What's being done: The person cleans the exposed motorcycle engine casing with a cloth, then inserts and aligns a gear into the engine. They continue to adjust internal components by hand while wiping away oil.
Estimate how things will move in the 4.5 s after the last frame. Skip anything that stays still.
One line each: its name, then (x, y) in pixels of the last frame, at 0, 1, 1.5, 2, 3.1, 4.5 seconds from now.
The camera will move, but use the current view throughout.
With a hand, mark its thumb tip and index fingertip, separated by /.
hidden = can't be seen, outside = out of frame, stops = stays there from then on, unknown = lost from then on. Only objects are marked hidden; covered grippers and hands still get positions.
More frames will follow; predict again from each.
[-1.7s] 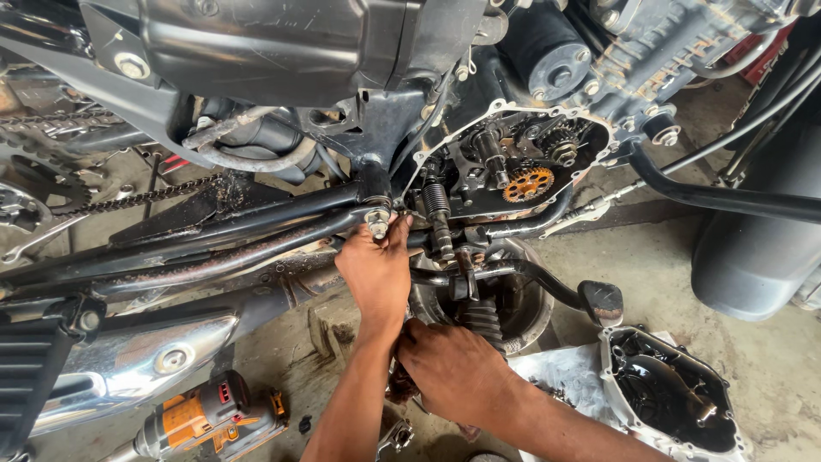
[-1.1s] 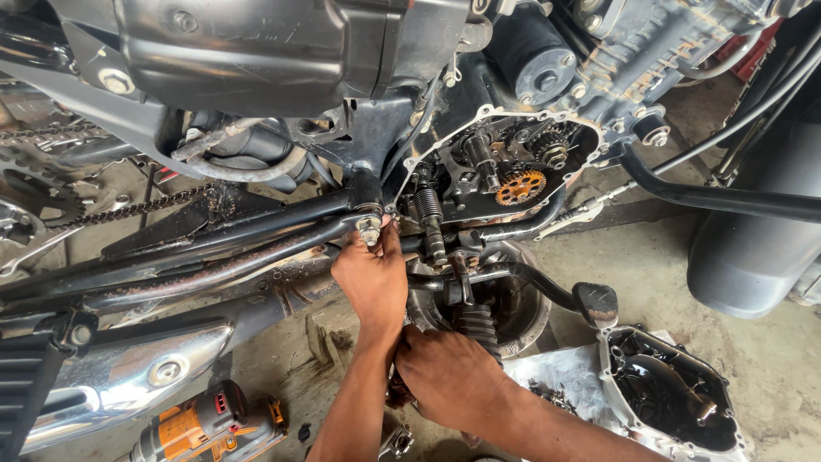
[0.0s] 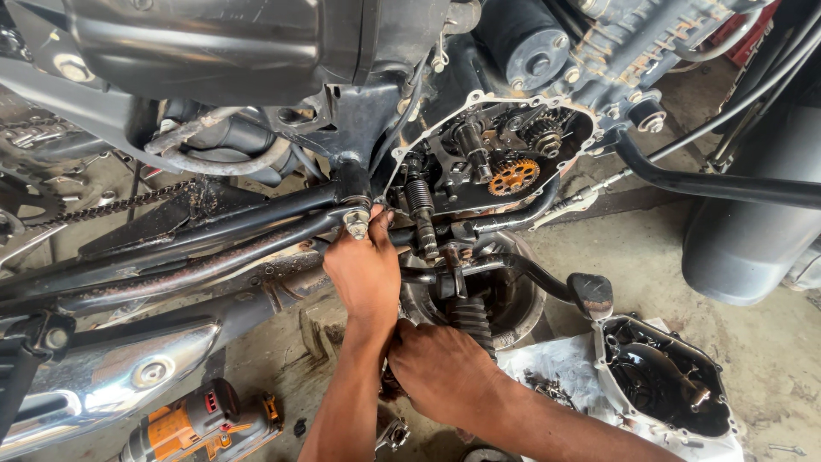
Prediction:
left hand: (382, 214)/(380, 212) (384, 215)/(399, 220) (387, 212)/(396, 221) (381, 209)/(389, 224) (394, 245)/(394, 224) (380, 224)/(382, 213)
right hand: (425, 373)/(419, 361) (417, 380)/(409, 368) (420, 382)/(410, 365) (419, 386)/(411, 368) (420, 377)/(402, 360) (423, 376)/(417, 364)

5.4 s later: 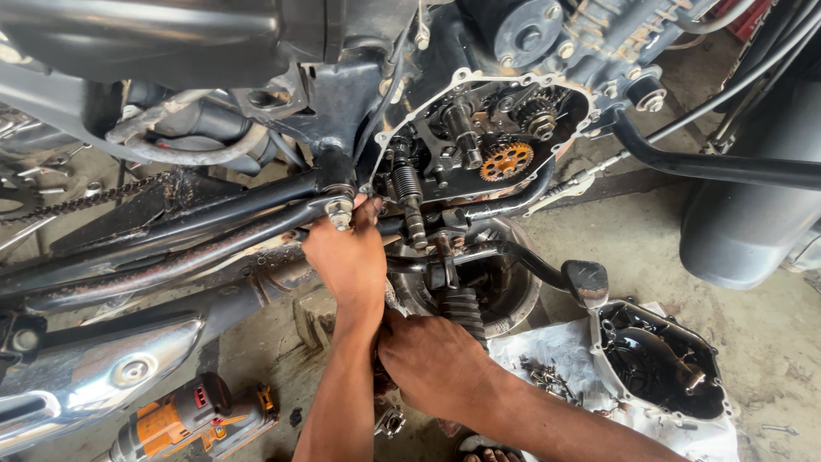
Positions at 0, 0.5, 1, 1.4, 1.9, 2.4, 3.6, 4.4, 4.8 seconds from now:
dirty maroon cloth: (384, 385) (378, 386) (381, 385) (378, 384) (379, 386) (374, 410) hidden hidden outside
thin flat metal scraper blade: hidden hidden hidden hidden hidden hidden hidden outside (414, 447)
left hand: (369, 201)/(360, 198) (362, 204)/(358, 203) (366, 201)/(360, 207) (361, 207)/(361, 206) (366, 207)/(362, 207) (341, 350)/(366, 314) outside/(339, 451) outside outside
right hand: (415, 367)/(408, 355) (407, 368)/(401, 356) (412, 366)/(408, 355) (404, 371)/(399, 356) (402, 370)/(396, 357) (401, 401)/(377, 362) outside outside outside

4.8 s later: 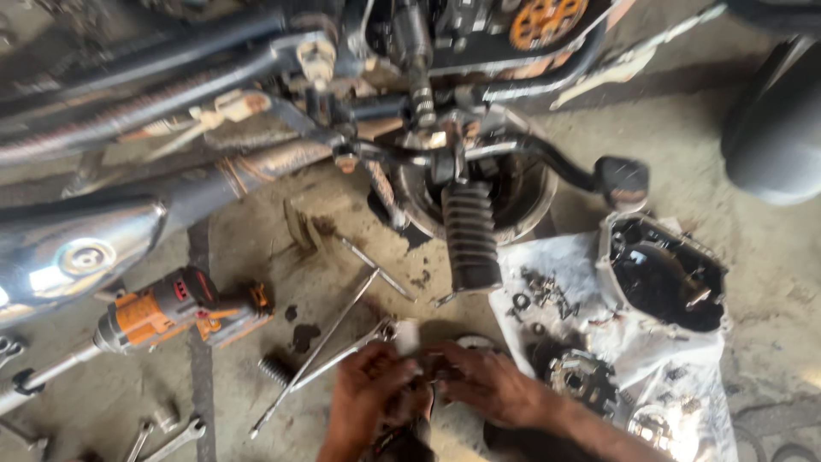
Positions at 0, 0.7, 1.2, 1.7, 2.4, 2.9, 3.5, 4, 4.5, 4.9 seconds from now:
dirty maroon cloth: (410, 400) (476, 278) (433, 180) (428, 183) (425, 185) stops
thin flat metal scraper blade: (405, 339) (474, 224) (549, 99) (552, 80) hidden hidden hidden hidden hidden hidden
left hand: (410, 369)/(403, 370) (506, 251)/(491, 258) (562, 240)/(521, 240) stops
right hand: (446, 385)/(439, 361) (528, 386)/(491, 367) (584, 109)/(569, 103) (548, 84)/(546, 61) (501, 50)/(497, 31) (521, 77)/(512, 58) (506, 46)/(498, 31) (524, 78)/(515, 59) (457, 69)/(443, 54) (486, 80)/(463, 64)

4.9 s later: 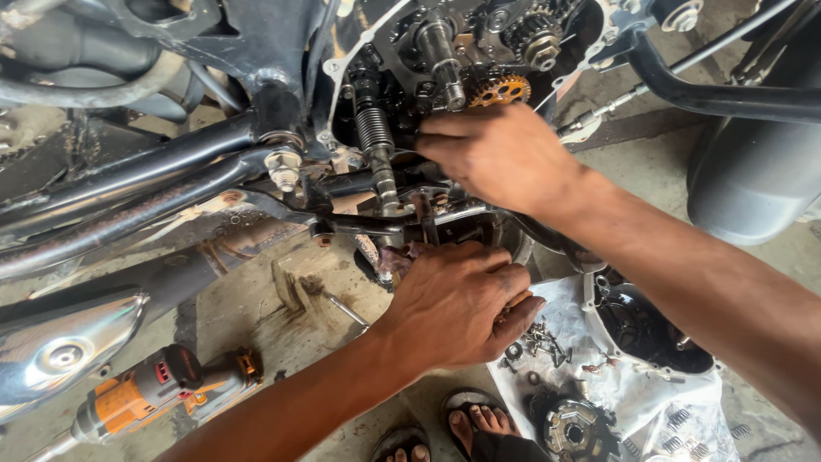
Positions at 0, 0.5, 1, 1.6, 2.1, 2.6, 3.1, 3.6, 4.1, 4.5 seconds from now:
right hand: (449, 159)/(427, 146) (472, 144)/(457, 126) (487, 155)/(472, 137) (482, 143)/(468, 129) (481, 155)/(469, 139) (480, 156)/(472, 135) (459, 156)/(447, 138) (452, 160)/(438, 137) (463, 173)/(446, 151) (429, 161)/(415, 147)

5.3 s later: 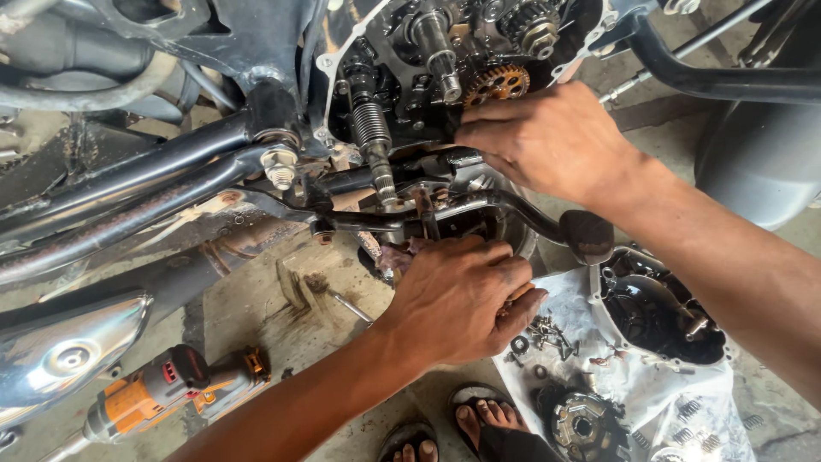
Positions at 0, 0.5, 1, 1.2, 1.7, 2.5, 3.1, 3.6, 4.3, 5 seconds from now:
thin flat metal scraper blade: hidden hidden hidden (467, 168) (483, 139) (465, 140) (536, 130) (532, 130) (525, 140) (494, 140)
right hand: (483, 147)/(461, 135) (471, 147)/(460, 132) (477, 167)/(464, 146) (490, 184)/(475, 159) (498, 161)/(491, 144) (480, 158)/(473, 141) (557, 140)/(563, 130) (554, 135)/(559, 123) (542, 151)/(545, 134) (516, 147)/(525, 126)

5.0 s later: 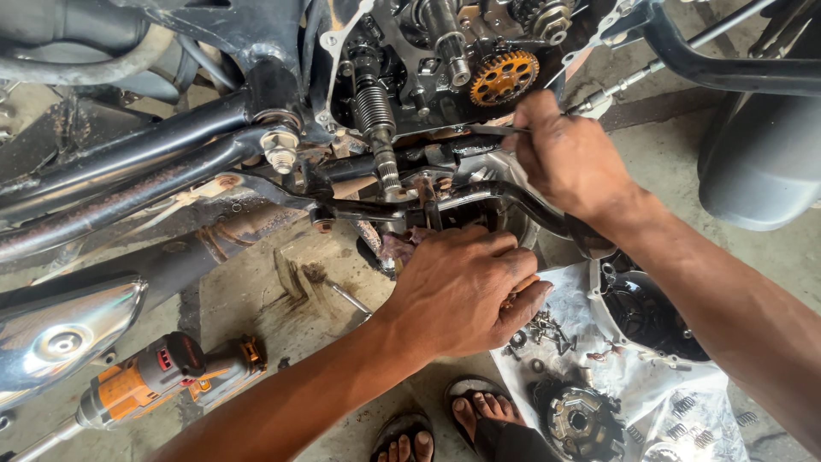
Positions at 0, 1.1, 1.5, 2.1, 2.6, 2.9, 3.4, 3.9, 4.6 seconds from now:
thin flat metal scraper blade: (498, 130) (478, 133) (467, 134) (435, 137) (428, 140) (416, 138) (410, 143) (396, 150) (453, 154)
right hand: (520, 137)/(530, 115) (504, 141)/(509, 120) (488, 146)/(487, 128) (461, 145)/(462, 136) (454, 153)/(452, 138) (441, 152)/(440, 136) (430, 153)/(434, 141) (416, 166)/(416, 146) (481, 171)/(476, 151)

